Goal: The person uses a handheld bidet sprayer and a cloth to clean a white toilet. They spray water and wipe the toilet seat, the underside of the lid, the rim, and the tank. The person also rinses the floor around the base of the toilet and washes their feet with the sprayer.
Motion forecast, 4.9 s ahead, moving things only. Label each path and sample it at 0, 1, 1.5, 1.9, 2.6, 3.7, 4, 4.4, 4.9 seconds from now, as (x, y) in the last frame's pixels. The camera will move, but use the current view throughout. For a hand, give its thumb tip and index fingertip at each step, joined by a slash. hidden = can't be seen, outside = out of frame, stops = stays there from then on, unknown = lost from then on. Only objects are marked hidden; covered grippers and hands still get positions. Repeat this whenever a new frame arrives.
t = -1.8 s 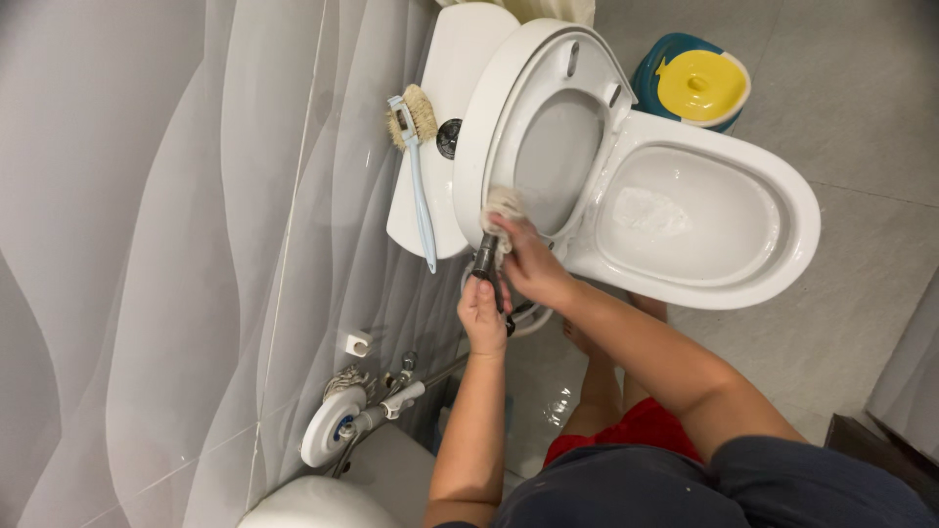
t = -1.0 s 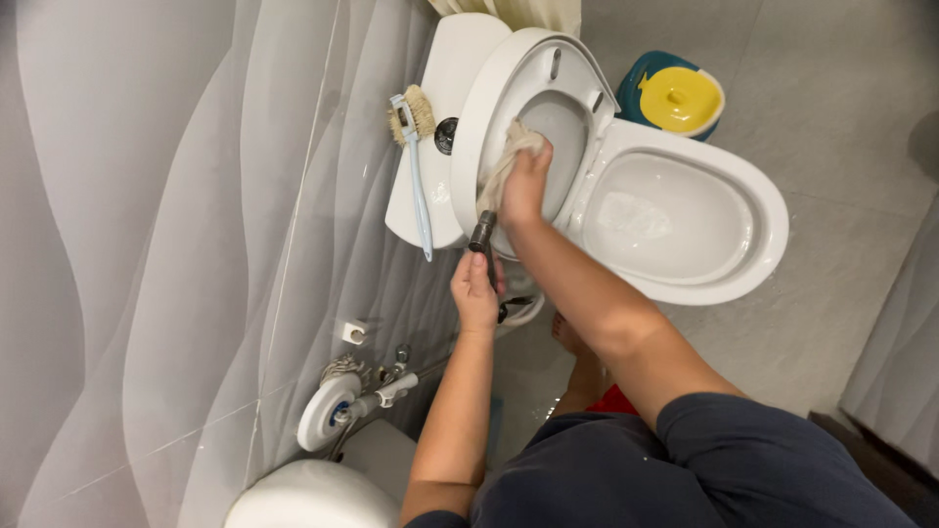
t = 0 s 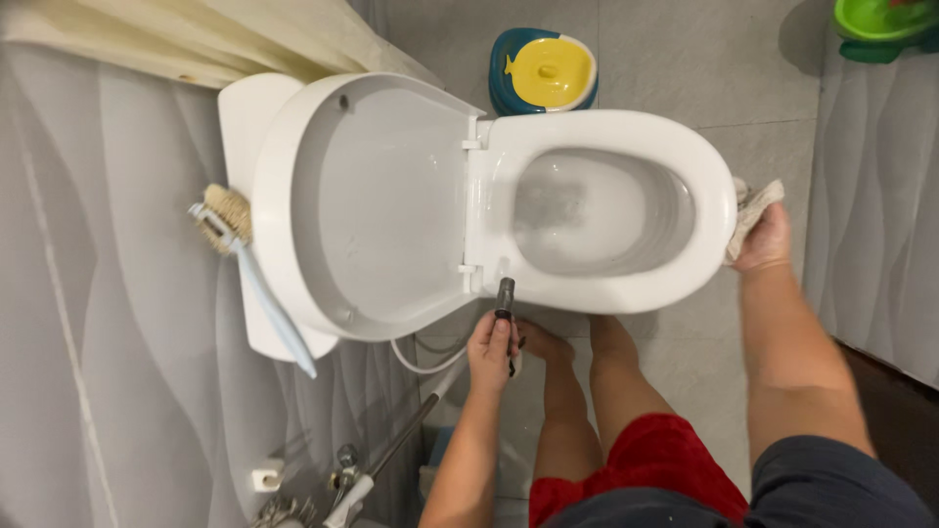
dark handheld bidet sprayer: (505, 301) (485, 268) (503, 223) (500, 249) (509, 273) (455, 297) (454, 279) (472, 301) (499, 298)
beige cleaning cloth: (751, 213) (501, 135) (490, 140) (540, 143) (647, 262) (466, 184) (465, 252) (471, 256) (505, 268)
white toilet seat ring: (605, 211) (571, 215) stops
left hand: (502, 320)/(512, 323) (485, 279)/(497, 277) (503, 236)/(508, 236) (501, 261)/(509, 261) (508, 283)/(517, 286) (451, 312)/(465, 308) (452, 294)/(464, 293) (472, 316)/(482, 318) (501, 310)/(507, 313)
right hand: (763, 190)/(729, 180) (493, 148)/(501, 121) (487, 164)/(488, 144) (548, 179)/(537, 138) (619, 262)/(640, 251) (450, 211)/(453, 180) (453, 284)/(457, 254) (466, 281)/(461, 253) (505, 295)/(493, 277)

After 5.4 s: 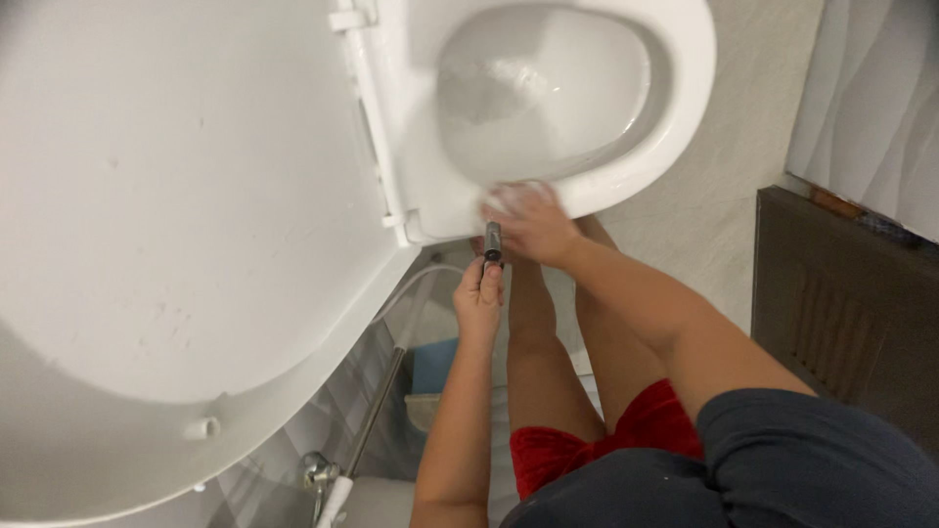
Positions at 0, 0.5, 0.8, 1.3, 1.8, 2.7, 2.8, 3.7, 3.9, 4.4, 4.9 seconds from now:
dark handheld bidet sprayer: (493, 246) (543, 251) (381, 273) (315, 314) (289, 328) (94, 495) (114, 489) (292, 345) (280, 357) (276, 376) (183, 442)
beige cleaning cloth: (514, 198) (641, 158) outside outside outside outside outside (299, 216) (288, 126) (241, 161) (121, 283)
left hand: (497, 268)/(500, 262) (543, 278)/(538, 269) (383, 301)/(406, 286) (308, 352)/(345, 318) (280, 373)/(319, 334) outside/(158, 471) outside/(173, 464) (295, 372)/(321, 357) (284, 390)/(311, 373) (270, 407)/(309, 387) (196, 494)/(232, 442)
right hand: (501, 242)/(483, 207) (605, 177)/(649, 137) outside (205, 19)/outside outside/(125, 8) outside outside (291, 245)/(290, 185) (274, 158)/(270, 111) (237, 152)/(207, 124) (159, 309)/(103, 273)

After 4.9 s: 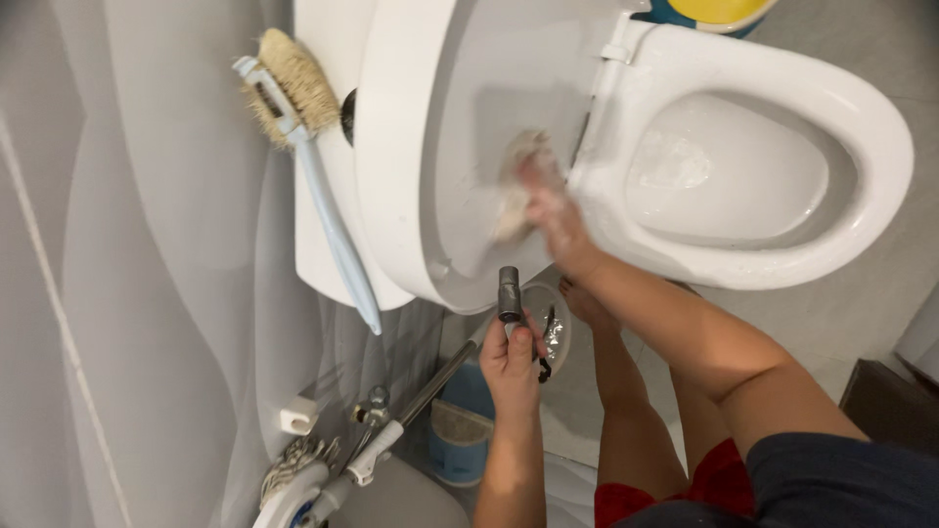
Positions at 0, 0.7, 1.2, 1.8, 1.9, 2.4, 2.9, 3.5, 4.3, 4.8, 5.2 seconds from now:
dark handheld bidet sprayer: (509, 298) (430, 396) (513, 348) (467, 380) (429, 399) (343, 341) (372, 339) (692, 299) (773, 264) (770, 263) (740, 249)
beige cleaning cloth: (522, 176) (459, 216) (516, 231) (437, 147) (428, 24) (524, 19) outside (775, 74) outside (881, 216) (859, 177)
white toilet lid: (484, 132) (484, 132) (484, 132) (484, 132) (484, 132) (484, 132) (490, 88) (809, 216) (736, 156) stops
left hand: (522, 333)/(527, 316) (458, 450)/(463, 386) (521, 391)/(527, 357) (471, 446)/(492, 373) (442, 489)/(436, 371) (319, 412)/(364, 305) (343, 424)/(418, 332) (681, 339)/(677, 312) (779, 288)/(757, 289) (777, 285)/(759, 286) (746, 271)/(733, 274)
right hand: (535, 202)/(513, 165) (475, 261)/(437, 277) (501, 269)/(492, 257) (409, 227)/(391, 199) (407, 77)/outside (400, 58)/outside outside (928, 244)/(882, 197) (935, 249)/(932, 213) (826, 221)/(862, 178) (793, 185)/(804, 145)

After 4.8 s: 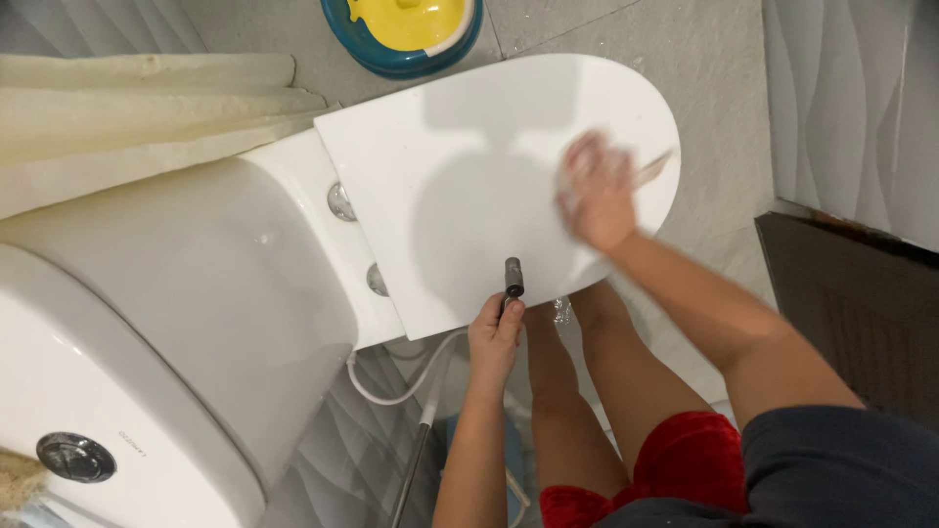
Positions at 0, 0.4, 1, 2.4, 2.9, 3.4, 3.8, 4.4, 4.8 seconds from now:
dark handheld bidet sprayer: (514, 279) (488, 276) (402, 308) (361, 327) (358, 327) (350, 329) (357, 315) (352, 324) (373, 329)
beige cleaning cloth: (594, 179) (551, 163) (457, 250) (259, 188) (307, 218) (286, 239) (311, 233) (317, 233) (301, 207)
left hand: (520, 301)/(521, 298) (495, 299)/(499, 296) (409, 330)/(420, 321) (366, 348)/(378, 332) (362, 350)/(375, 333) (353, 351)/(368, 337) (364, 333)/(374, 326) (355, 345)/(374, 333) (378, 350)/(391, 339)
right hand: (561, 201)/(560, 157) (512, 190)/(497, 156) (445, 215)/(428, 198) (255, 211)/(238, 183) (317, 274)/(309, 278) (293, 296)/(272, 303) (323, 294)/(302, 289) (341, 270)/(338, 259) (274, 202)/(254, 160)

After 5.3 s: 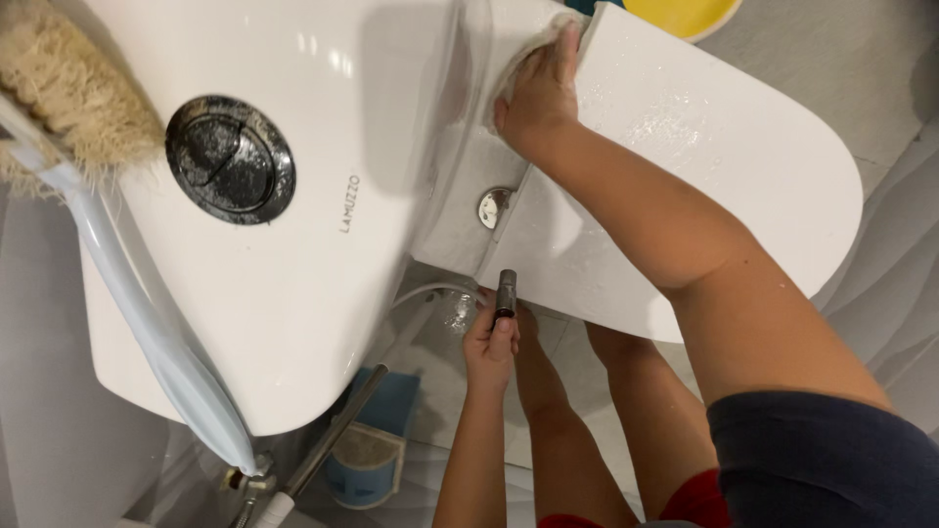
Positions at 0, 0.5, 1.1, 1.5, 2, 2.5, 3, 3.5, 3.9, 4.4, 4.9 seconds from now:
dark handheld bidet sprayer: (505, 296) (511, 297) (518, 298) (547, 301) (646, 254) (720, 286) (716, 281) (709, 288) (720, 296) (696, 321) (622, 293)
beige cleaning cloth: (525, 66) (532, 66) (617, 150) (676, 207) (671, 171) (742, 258) (732, 222) (724, 257) (779, 194) (745, 272) (727, 195)
left hand: (509, 317)/(515, 319) (511, 319)/(515, 306) (516, 323)/(525, 316) (546, 326)/(552, 320) (650, 277)/(645, 288) (724, 308)/(704, 321) (720, 302)/(700, 310) (711, 309)/(695, 314) (728, 319)/(702, 313) (698, 341)/(675, 337) (621, 314)/(613, 316)
right hand: (502, 102)/(526, 53) (509, 126)/(518, 87) (519, 183)/(491, 159) (576, 241)/(583, 181) (622, 219)/(612, 187) (690, 252)/(696, 227) (693, 240)/(713, 218) (713, 283)/(736, 250) (769, 177)/(819, 144) (705, 263)/(756, 258) (689, 195)/(724, 154)

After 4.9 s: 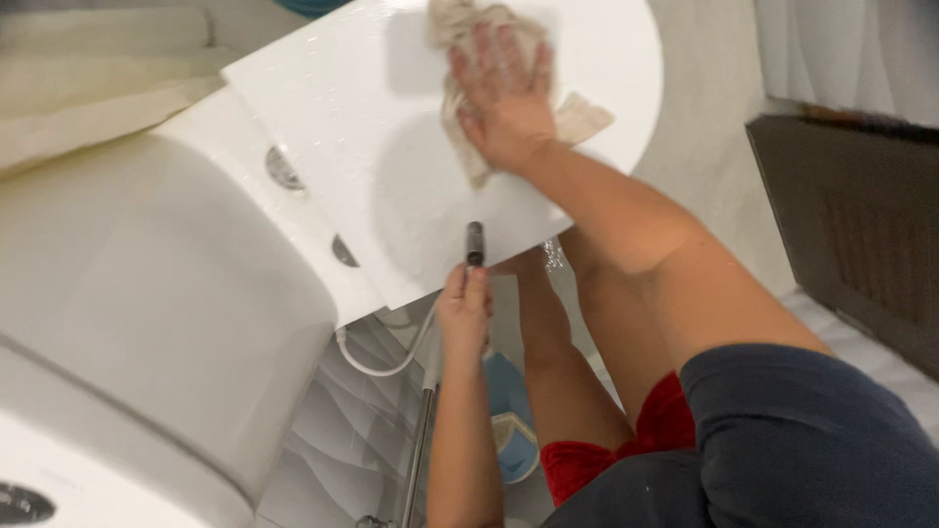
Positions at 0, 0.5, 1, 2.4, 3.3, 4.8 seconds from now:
dark handheld bidet sprayer: (474, 246) (315, 320) (323, 327) (428, 216) (302, 424) outside
beige cleaning cloth: (496, 81) (337, 164) (305, 255) (352, 40) (381, 235) outside
left hand: (480, 269)/(485, 269) (320, 343)/(344, 333) (324, 351)/(343, 329) (430, 237)/(446, 237) (309, 465)/(355, 441) outside
right hand: (463, 112)/(456, 49) (337, 208)/(306, 167) (312, 315)/(302, 299) (311, 57)/outside (397, 258)/(375, 244) outside

